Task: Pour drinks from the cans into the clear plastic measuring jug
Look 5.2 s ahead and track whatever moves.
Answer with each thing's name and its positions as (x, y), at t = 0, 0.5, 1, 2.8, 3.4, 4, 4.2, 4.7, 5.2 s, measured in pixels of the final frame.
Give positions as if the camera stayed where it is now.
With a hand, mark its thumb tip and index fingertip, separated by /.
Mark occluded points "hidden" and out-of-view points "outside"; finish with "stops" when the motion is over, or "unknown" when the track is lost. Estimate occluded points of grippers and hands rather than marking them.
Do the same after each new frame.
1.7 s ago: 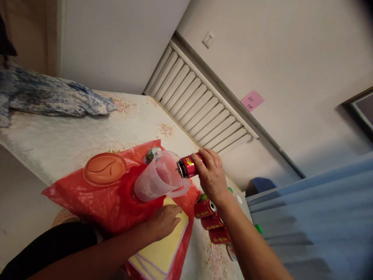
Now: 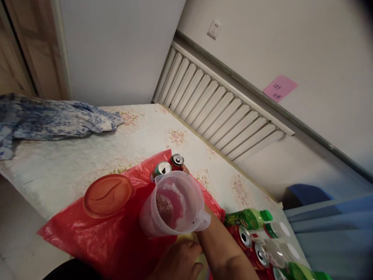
red drink can with yellow lettering: (274, 275) (274, 275) (274, 275) (243, 217) (215, 198) (212, 195) (212, 194) (208, 194) (207, 193)
left hand: (198, 269)/(204, 259) (197, 256)/(203, 253) (200, 252)/(202, 246) (197, 256)/(201, 255) (195, 256)/(201, 255) (197, 257)/(202, 257) (197, 257)/(201, 259) (196, 256)/(199, 257) (196, 256)/(200, 255)

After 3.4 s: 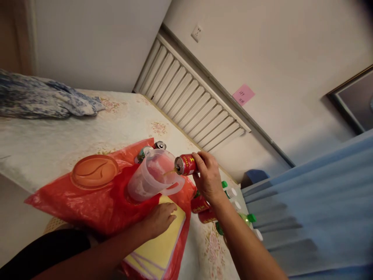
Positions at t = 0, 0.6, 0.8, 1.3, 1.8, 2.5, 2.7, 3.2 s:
right hand: (197, 166)/(191, 152) (195, 162)/(185, 152) (195, 162)/(184, 152) (192, 160)/(182, 152) stops

